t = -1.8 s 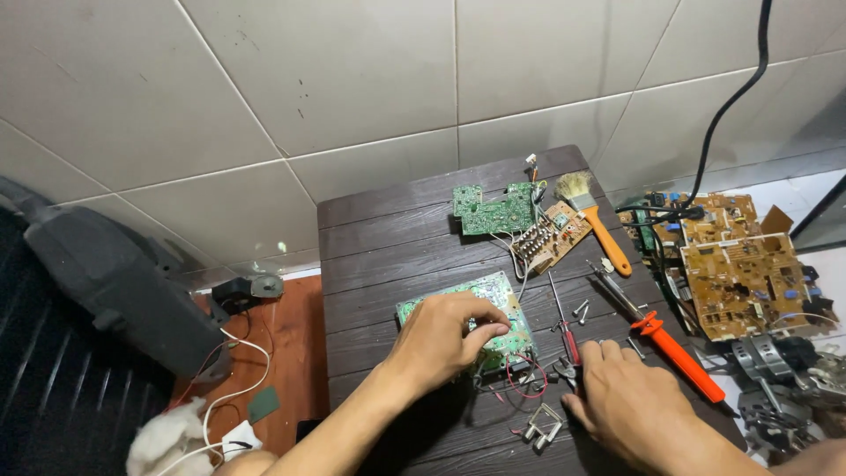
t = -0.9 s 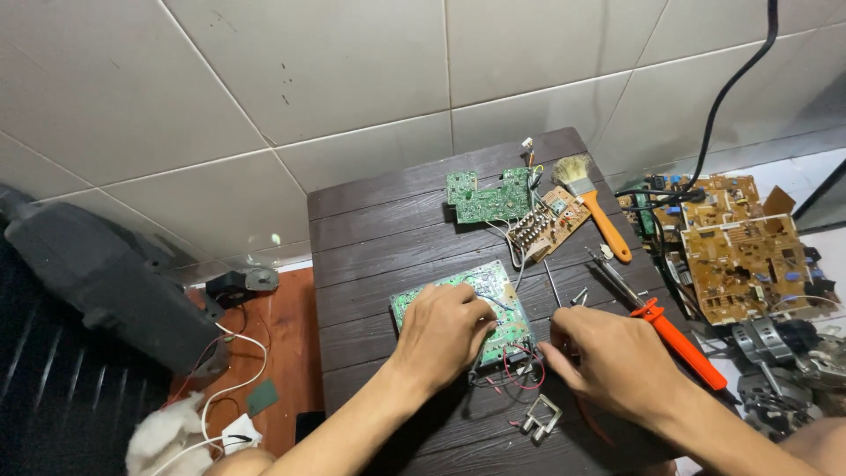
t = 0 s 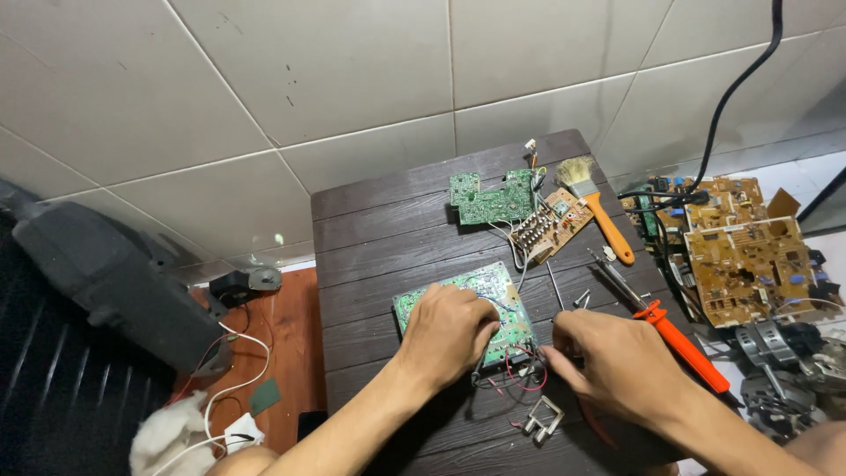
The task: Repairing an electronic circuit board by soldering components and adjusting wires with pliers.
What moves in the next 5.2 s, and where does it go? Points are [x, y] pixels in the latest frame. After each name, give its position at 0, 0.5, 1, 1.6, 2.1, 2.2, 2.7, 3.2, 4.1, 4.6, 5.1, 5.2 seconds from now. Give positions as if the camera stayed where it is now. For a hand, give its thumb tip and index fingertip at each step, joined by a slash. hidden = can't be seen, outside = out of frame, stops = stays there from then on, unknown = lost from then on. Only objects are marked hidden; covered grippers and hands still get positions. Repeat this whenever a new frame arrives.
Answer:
orange-handled soldering iron: [658, 320] [658, 320] [658, 322] [665, 295] [618, 324] [615, 325] [606, 327] stops
left hand: [500, 325]/[493, 322] [500, 320]/[497, 324] [502, 324]/[499, 322] [500, 322]/[500, 321] [495, 314]/[488, 330] [495, 314]/[487, 331] [491, 314]/[478, 337] stops
right hand: [546, 352]/[571, 349] [605, 319]/[636, 321] [648, 350]/[682, 331] [685, 323]/[679, 300] [632, 341]/[636, 320] [630, 343]/[632, 322] [625, 344]/[626, 322] [620, 339]/[615, 323] [627, 339]/[622, 325] [622, 338]/[616, 324] stops

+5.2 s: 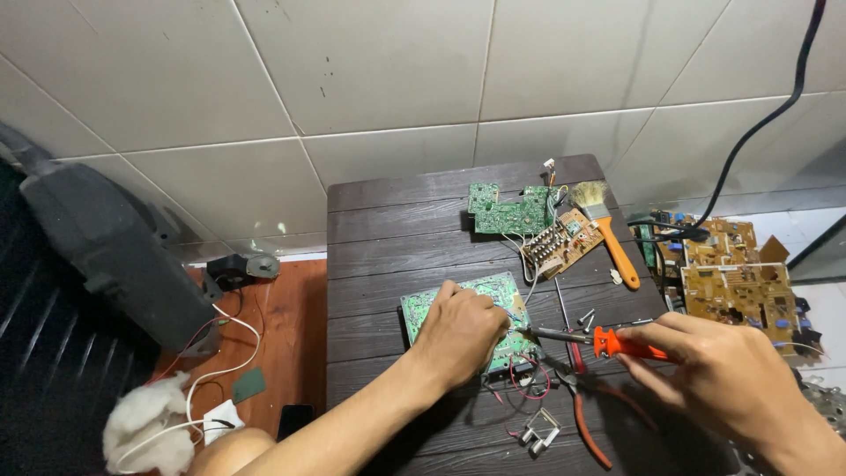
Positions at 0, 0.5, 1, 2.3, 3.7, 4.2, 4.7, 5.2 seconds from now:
left hand: [498, 320]/[483, 340] [494, 319]/[483, 341] [496, 320]/[487, 343] [486, 318]/[486, 337] stops

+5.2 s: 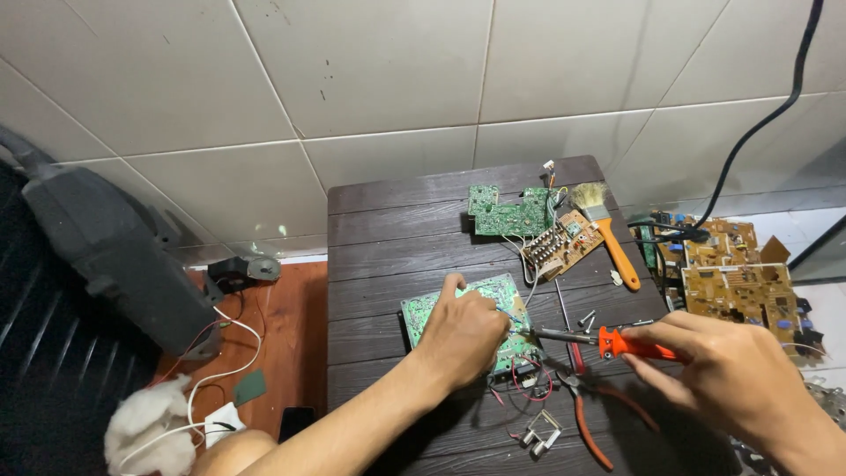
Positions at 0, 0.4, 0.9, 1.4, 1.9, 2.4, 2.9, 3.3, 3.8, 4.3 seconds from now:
orange-handled soldering iron: [617, 344] [620, 338] [667, 320] [671, 319] [670, 328] [670, 333] [642, 337] [615, 345] stops
left hand: [481, 319]/[482, 344] [487, 319]/[484, 344] [494, 320]/[485, 343] [502, 322]/[487, 342] [511, 335]/[500, 338] [503, 321]/[490, 346] stops
right hand: [634, 359]/[629, 342] [635, 354]/[631, 335] [679, 339]/[675, 320] [678, 332]/[680, 324] [668, 342]/[684, 342] [673, 346]/[685, 343] [648, 352]/[648, 339] [621, 360]/[621, 343] stops

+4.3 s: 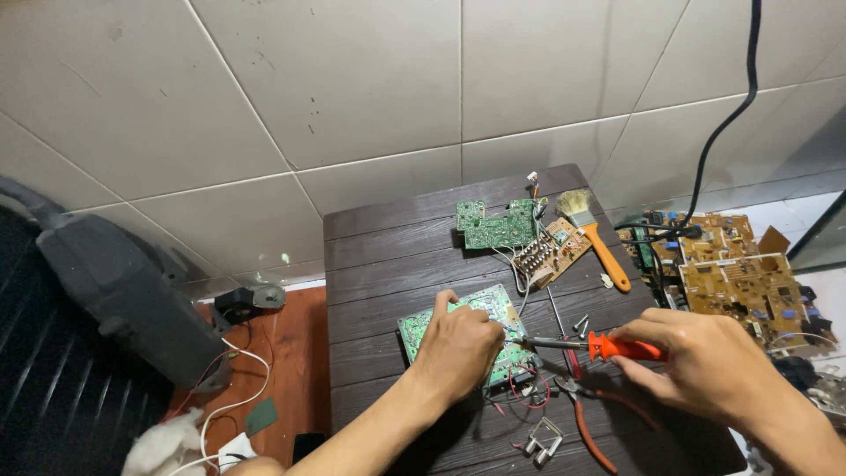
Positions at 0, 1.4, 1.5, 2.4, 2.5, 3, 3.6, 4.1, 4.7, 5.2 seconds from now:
orange-handled soldering iron: [607, 346] [605, 346] [607, 344] [604, 345] [605, 344] [605, 343] [606, 342] [617, 333] stops
right hand: [615, 361]/[614, 343] [615, 360]/[614, 342] [616, 358]/[617, 340] [615, 360]/[616, 344] [617, 359]/[617, 342] [617, 359]/[616, 341] [620, 357]/[619, 338] [632, 351]/[625, 329] stops

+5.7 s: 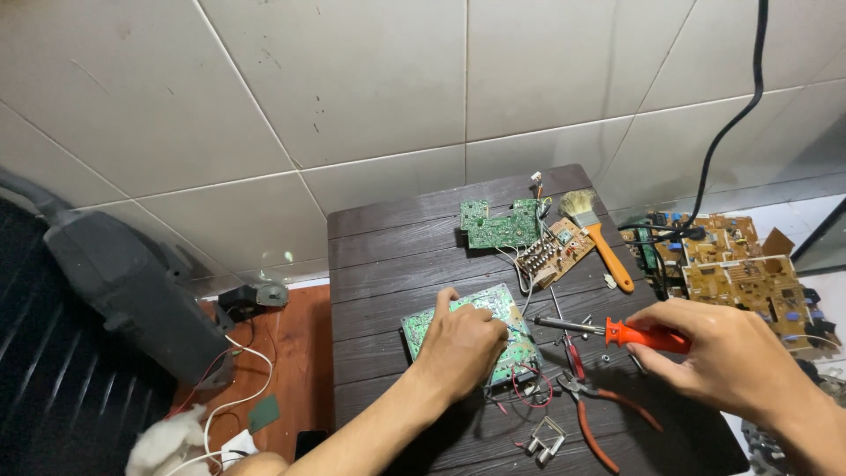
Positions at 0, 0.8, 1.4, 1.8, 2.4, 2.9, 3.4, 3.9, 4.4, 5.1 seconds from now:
orange-handled soldering iron: [624, 333] [646, 308] [665, 324] [661, 333] [659, 341] [664, 332] stops
square green circuit board in metal chassis: [469, 338] [489, 343] [488, 331] [490, 331] [488, 330] [486, 329] [493, 324] stops
left hand: [504, 334]/[489, 352] [482, 431]/[474, 283] [452, 403]/[466, 275] [449, 382]/[458, 280] [445, 373]/[454, 283] [447, 374]/[454, 308] [441, 368]/[468, 312] [494, 326]/[495, 315] [513, 341]/[510, 310] [511, 344]/[505, 327]
right hand: [640, 352]/[631, 333] [651, 323]/[665, 314] [651, 329]/[675, 339] [648, 342]/[660, 344] [640, 359]/[663, 352] [605, 318]/[624, 314] [508, 343]/[506, 323] [494, 337]/[497, 296] [498, 342]/[503, 309] [497, 343]/[508, 332]

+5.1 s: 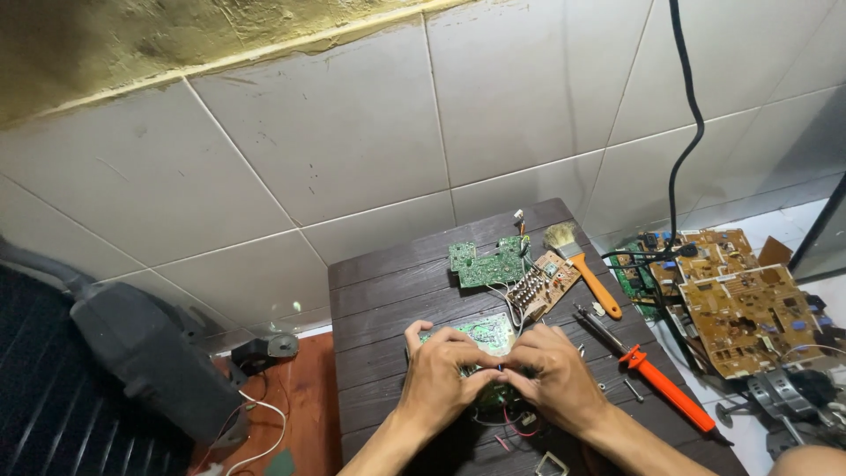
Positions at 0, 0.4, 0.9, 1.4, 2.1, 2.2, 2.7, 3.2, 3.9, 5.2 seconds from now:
left hand: [505, 380]/[498, 364] [507, 370]/[497, 375] [498, 378]/[492, 342] [474, 376]/[474, 358] [490, 366]/[486, 366] [491, 365]/[487, 363] [491, 364]/[495, 351] [492, 363]/[495, 351] [477, 357]/[470, 347] [463, 429]/[429, 336]
right hand: [495, 379]/[504, 368] [501, 373]/[513, 376] [499, 379]/[504, 340] [534, 373]/[531, 354] [542, 400]/[548, 389] [543, 402]/[546, 392] [563, 393]/[575, 395] [565, 399]/[575, 399] [552, 398]/[560, 399] [571, 434]/[586, 401]

